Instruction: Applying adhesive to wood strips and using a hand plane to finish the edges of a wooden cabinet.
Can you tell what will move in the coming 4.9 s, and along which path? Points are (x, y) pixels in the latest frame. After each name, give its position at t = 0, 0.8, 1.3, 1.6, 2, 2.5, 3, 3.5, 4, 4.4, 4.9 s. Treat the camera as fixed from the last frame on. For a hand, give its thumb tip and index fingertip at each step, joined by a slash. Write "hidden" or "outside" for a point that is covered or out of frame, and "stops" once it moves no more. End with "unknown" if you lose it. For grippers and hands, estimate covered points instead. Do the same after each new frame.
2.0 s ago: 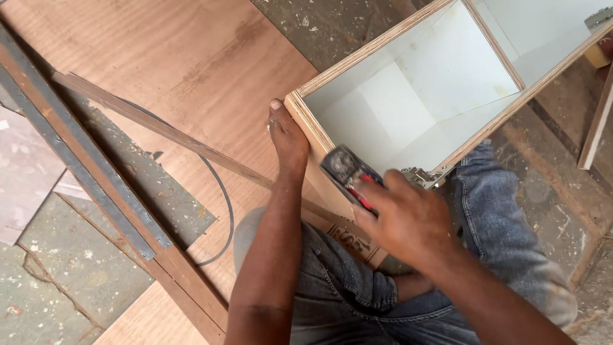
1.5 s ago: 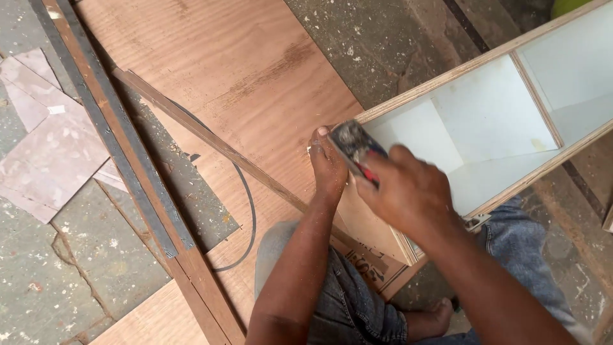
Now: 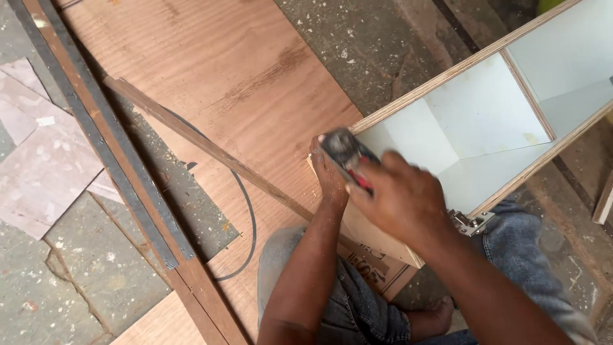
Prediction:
black and red hand plane: (354, 165) (386, 190) (378, 188) (360, 155) (379, 185) (389, 200) (401, 228) (417, 251) (414, 189) (412, 230) (400, 218)
right hand: (358, 196)/(363, 172) (382, 217)/(386, 191) (370, 209)/(381, 190) (360, 190)/(365, 166) (382, 223)/(388, 200) (394, 238)/(399, 214) (403, 262)/(408, 233) (417, 283)/(420, 254) (415, 233)/(421, 206) (417, 263)/(422, 231) (404, 253)/(408, 225)

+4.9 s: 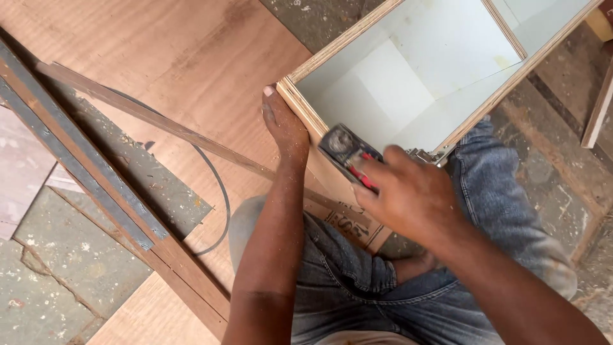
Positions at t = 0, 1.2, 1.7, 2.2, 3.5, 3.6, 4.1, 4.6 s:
black and red hand plane: (356, 163) (361, 192) (360, 170) (356, 180) (327, 144) (356, 177) (367, 183) (362, 182)
left hand: (263, 84)/(289, 83) (277, 96)/(300, 94) (285, 97)/(305, 94) (281, 97)/(304, 97) (281, 100)/(300, 100) stops
right hand: (363, 197)/(366, 169) (353, 210)/(353, 179) (353, 202)/(354, 170) (347, 203)/(348, 174) (329, 171)/(330, 141) (348, 202)/(350, 171) (358, 204)/(360, 175) (355, 200)/(353, 168)

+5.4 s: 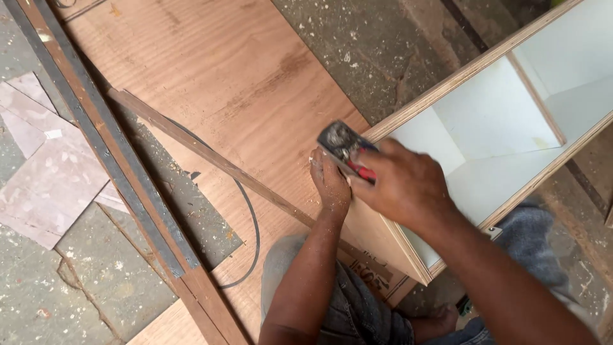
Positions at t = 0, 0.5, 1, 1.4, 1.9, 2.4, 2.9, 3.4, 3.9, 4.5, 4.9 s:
black and red hand plane: (354, 158) (362, 162) (344, 138) (368, 170) (355, 166) (358, 165) (364, 176) (519, 180) outside (547, 342) (431, 261)
left hand: (332, 153)/(341, 152) (330, 150)/(341, 155) (331, 151)/(342, 153) (330, 153)/(344, 154) (331, 155)/(344, 156) (332, 152)/(344, 154) (332, 153)/(344, 152) (350, 157)/(349, 138) (355, 190)/(350, 183) (405, 299)/(410, 282) (317, 139)/(314, 125)
right hand: (362, 190)/(367, 168) (366, 193)/(373, 170) (353, 173)/(359, 151) (379, 216)/(382, 190) (363, 201)/(368, 179) (362, 194)/(370, 176) (366, 199)/(374, 180) (540, 174)/(512, 161) outside/(587, 283) outside/(549, 324) (433, 304)/(433, 274)

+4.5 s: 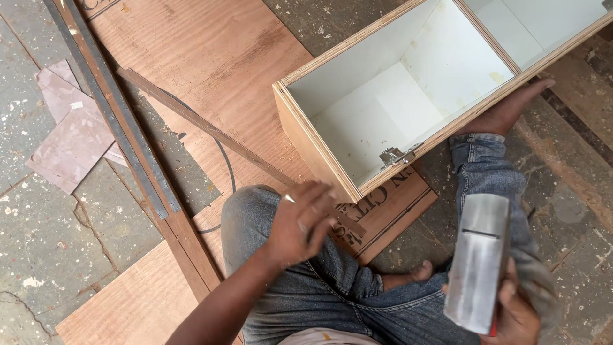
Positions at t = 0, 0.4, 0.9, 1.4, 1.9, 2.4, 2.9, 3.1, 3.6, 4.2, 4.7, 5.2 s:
black and red hand plane: (478, 264) (352, 176) (341, 172) (341, 174) (345, 173) (342, 171) (345, 174) (362, 201) (353, 188) (348, 166) (352, 177) (357, 182)
left hand: (330, 212)/(332, 193) (260, 76)/(264, 70) (266, 76)/(292, 85) (266, 77)/(290, 90) (268, 76)/(290, 81) (276, 77)/(294, 81) (282, 79)/(300, 83) (273, 80)/(299, 84) (273, 85)/(298, 92) (275, 87)/(295, 99) (274, 84)/(292, 96) (278, 86)/(300, 93)
right hand: (510, 280)/(485, 249) (352, 212)/(355, 188) (337, 206)/(339, 179) (342, 209)/(344, 181) (355, 208)/(348, 183) (340, 203)/(343, 178) (337, 203)/(339, 179) (353, 220)/(355, 203) (345, 204)/(345, 190) (343, 182)/(343, 168) (343, 190)/(343, 176) (348, 198)/(348, 184)

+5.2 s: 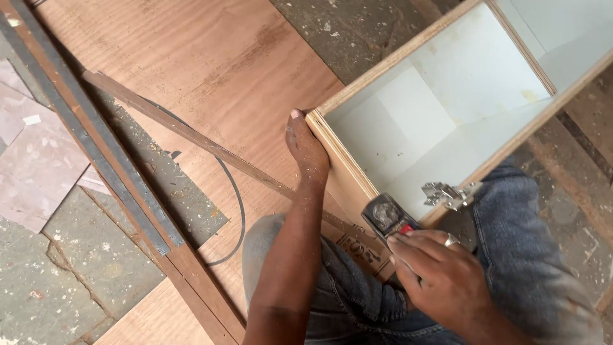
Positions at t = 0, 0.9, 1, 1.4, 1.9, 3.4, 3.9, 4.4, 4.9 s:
black and red hand plane: (398, 228) (328, 139) (358, 183) (321, 130) (317, 130) (306, 110) (460, 201) (608, 290) (398, 244)
left hand: (291, 110)/(315, 115) (301, 122)/(313, 118) (296, 117)/(316, 117) (312, 121)/(322, 121) (299, 122)/(319, 120) (312, 127)/(319, 128) (330, 116)/(325, 124) (423, 246)/(356, 206) (300, 156)/(288, 141)
right hand: (390, 246)/(389, 230) (329, 168)/(327, 152) (356, 208)/(355, 194) (321, 155)/(318, 139) (318, 154)/(316, 139) (306, 131)/(300, 115) unknown

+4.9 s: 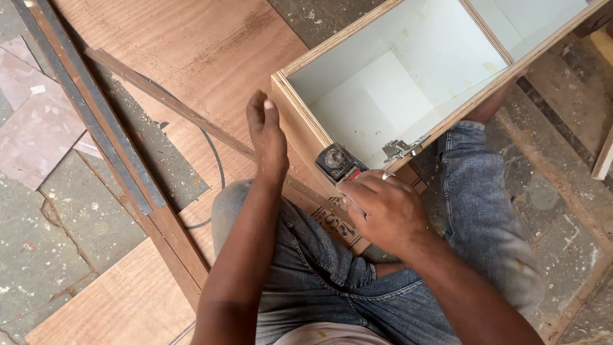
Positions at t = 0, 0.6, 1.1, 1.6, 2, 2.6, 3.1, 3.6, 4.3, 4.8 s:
black and red hand plane: (349, 175) (356, 167) (345, 154) (325, 105) (378, 191) (353, 174) (343, 158) (313, 113) (333, 141) (327, 130)
left hand: (270, 99)/(264, 91) (266, 68)/(288, 80) (269, 70)/(287, 83) (264, 66)/(285, 75) (272, 70)/(294, 81) (273, 76)/(296, 84) (276, 76)/(301, 84) (278, 82)/(297, 88) (282, 78)/(302, 81) (282, 77)/(302, 82)
right hand: (348, 202)/(344, 184) (347, 193)/(350, 180) (338, 175)/(339, 165) (327, 127)/(328, 120) (371, 214)/(373, 205) (350, 191)/(350, 185) (339, 178)/(339, 168) (315, 132)/(314, 127) (329, 154)/(330, 149) (327, 151)/(324, 142)

